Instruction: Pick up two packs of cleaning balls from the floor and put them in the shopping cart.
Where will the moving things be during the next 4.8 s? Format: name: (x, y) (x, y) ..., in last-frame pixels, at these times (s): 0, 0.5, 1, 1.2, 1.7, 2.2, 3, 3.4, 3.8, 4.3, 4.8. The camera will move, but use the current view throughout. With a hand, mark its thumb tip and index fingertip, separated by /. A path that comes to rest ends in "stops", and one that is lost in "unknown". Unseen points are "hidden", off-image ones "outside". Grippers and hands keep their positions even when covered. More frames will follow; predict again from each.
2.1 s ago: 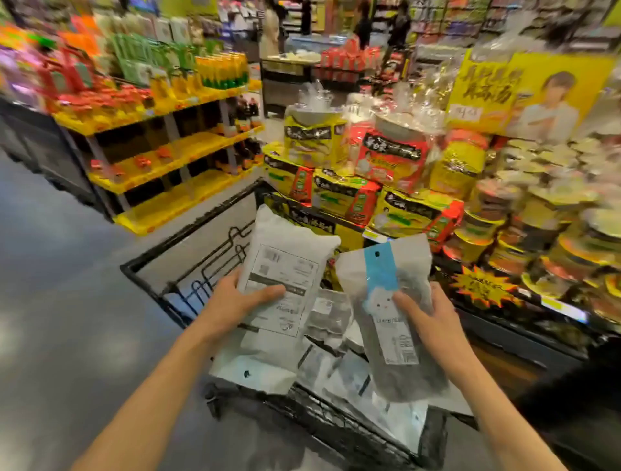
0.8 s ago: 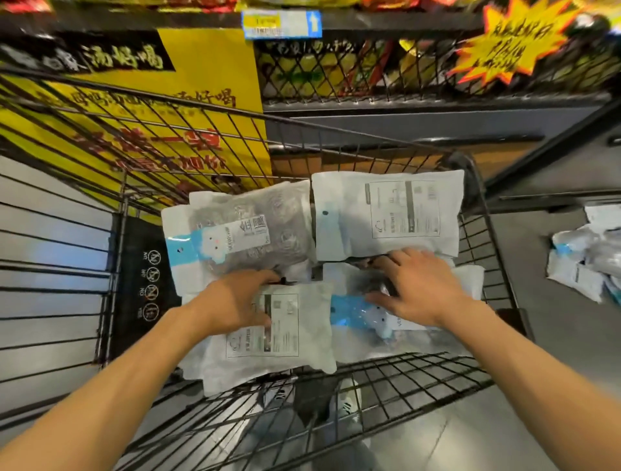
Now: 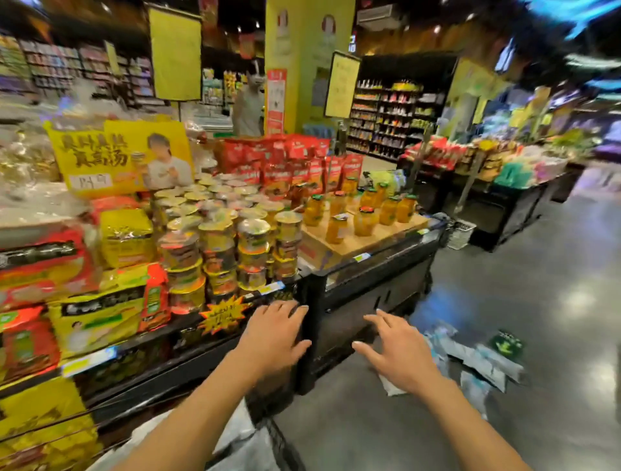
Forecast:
white and blue cleaning ball pack: hidden (417, 359) (417, 359) (417, 359) (417, 359) (417, 359) (420, 359) (434, 356) (488, 308) (576, 213) outside
white and blue cleaning ball pack: (475, 393) (475, 393) (475, 393) (475, 393) (475, 393) (475, 393) (472, 390) (469, 386) (516, 327) (619, 234) outside
left hand: (313, 337)/(309, 299) (490, 306)/(481, 279) (514, 279)/(510, 264) (515, 272)/(510, 260) (515, 280)/(508, 272) (466, 334)/(462, 327) (427, 364)/(427, 344) (439, 360)/(440, 346) (491, 313)/(486, 297) (575, 221)/(563, 194) outside
right hand: (351, 342)/(364, 315) (564, 334)/(582, 321) (569, 295)/(589, 291) (572, 283)/(590, 282) (557, 292)/(568, 293) (498, 347)/(507, 350) (469, 383)/(483, 396) (465, 383)/(471, 388) (511, 325)/(518, 329) (606, 238)/outside outside

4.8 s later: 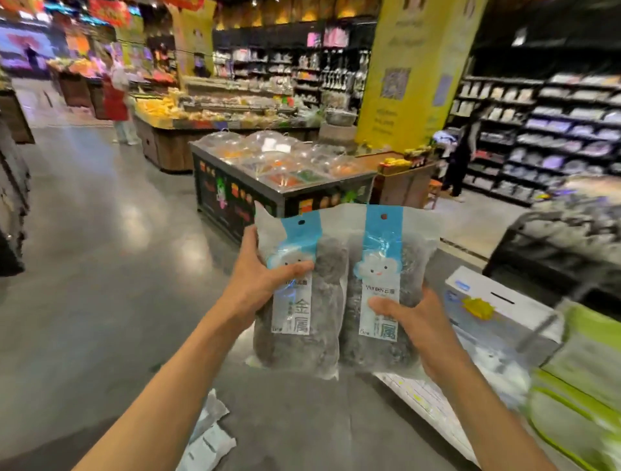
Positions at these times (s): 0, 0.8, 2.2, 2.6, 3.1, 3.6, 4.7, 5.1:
white and blue cleaning ball pack: (301, 291) outside hidden hidden hidden hidden hidden hidden
left hand: (313, 268)/(282, 233) outside unknown

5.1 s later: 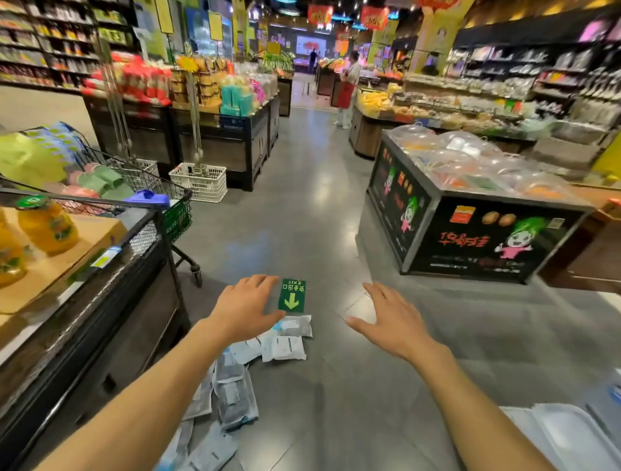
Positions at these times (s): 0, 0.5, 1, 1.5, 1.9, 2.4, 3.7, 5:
white and blue cleaning ball pack: (248, 348) (248, 348) (248, 348) (248, 348) (253, 347) (258, 317) (358, 143) hidden
white and blue cleaning ball pack: (292, 325) (292, 325) (292, 325) (292, 325) (292, 326) (294, 307) (415, 186) hidden
left hand: (284, 310)/(277, 274) (298, 247)/(289, 231) (281, 246)/(274, 237) (268, 315)/(262, 307) (262, 342)/(258, 334) (265, 315)/(260, 311) (367, 152)/(367, 150) unknown
right hand: (347, 316)/(366, 278) (334, 246)/(342, 229) (303, 243)/(307, 233) (284, 312)/(286, 300) (286, 330)/(288, 316) (290, 310)/(298, 302) (410, 169)/(427, 178) unknown

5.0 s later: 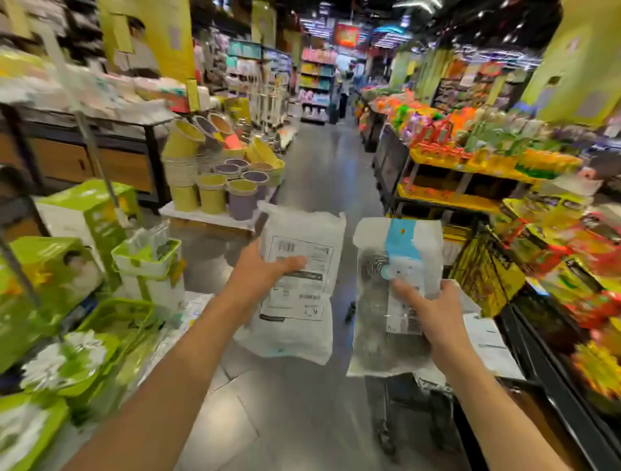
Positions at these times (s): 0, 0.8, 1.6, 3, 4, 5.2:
white and blue cleaning ball pack: (294, 284) (437, 259) (443, 263) hidden hidden hidden
white and blue cleaning ball pack: (396, 296) (505, 287) (473, 304) (470, 273) hidden hidden
left hand: (304, 263)/(299, 246) (458, 243)/(456, 236) (458, 258)/(461, 258) (540, 273)/(576, 282) unknown
right hand: (391, 283)/(417, 277) (504, 277)/(528, 291) (468, 298)/(495, 313) (551, 282)/(606, 306) unknown

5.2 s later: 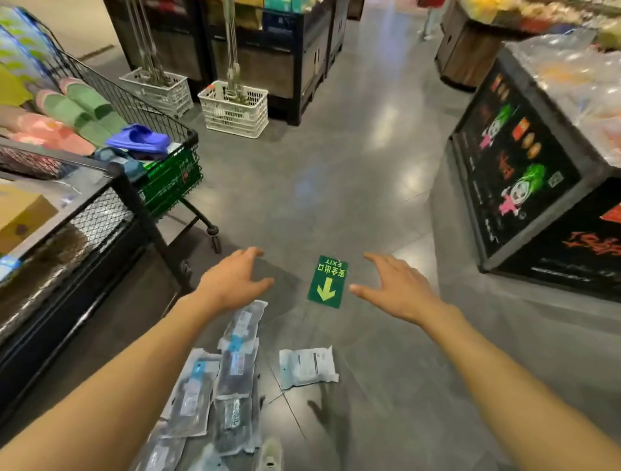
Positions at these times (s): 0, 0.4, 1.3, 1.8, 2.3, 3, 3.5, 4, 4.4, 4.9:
white and blue cleaning ball pack: (243, 325) (243, 325) (249, 327) (266, 326) (265, 252) outside outside hidden hidden hidden
white and blue cleaning ball pack: (309, 367) (309, 367) (305, 366) (309, 336) (348, 250) (541, 70) outside hidden hidden hidden
left hand: (272, 278)/(260, 249) (276, 315)/(269, 301) (255, 324)/(241, 326) (267, 329)/(264, 320) (263, 243)/(259, 239) outside outside unknown
right hand: (349, 284)/(364, 250) (305, 322)/(313, 300) (297, 360)/(306, 353) (313, 328)/(312, 328) (352, 234)/(351, 232) outside unknown

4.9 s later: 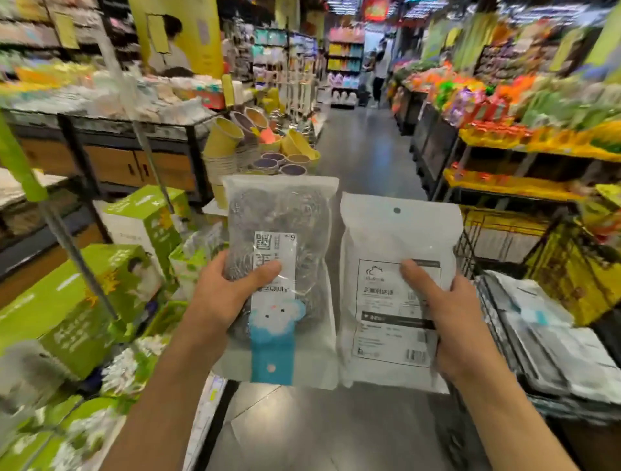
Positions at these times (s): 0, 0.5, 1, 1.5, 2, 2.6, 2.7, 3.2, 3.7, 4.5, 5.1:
white and blue cleaning ball pack: (279, 280) (406, 211) (446, 180) (526, 201) (550, 241) (559, 292) (562, 291) (563, 262) hidden hidden hidden
white and blue cleaning ball pack: (396, 291) (485, 224) (494, 197) (583, 236) (606, 294) (604, 334) (607, 335) (615, 312) hidden hidden hidden
left hand: (278, 269)/(267, 256) (410, 200)/(403, 194) (450, 176)/(445, 173) (532, 208)/(532, 206) (548, 253)/(559, 256) (550, 299)/(570, 310) (557, 303)/(581, 312) (611, 297)/outside outside unknown
right hand: (403, 264)/(405, 254) (493, 208)/(501, 207) (505, 191)/(517, 196) (593, 242)/(617, 248) (594, 295)/outside (599, 337)/outside (600, 337)/outside outside outside unknown

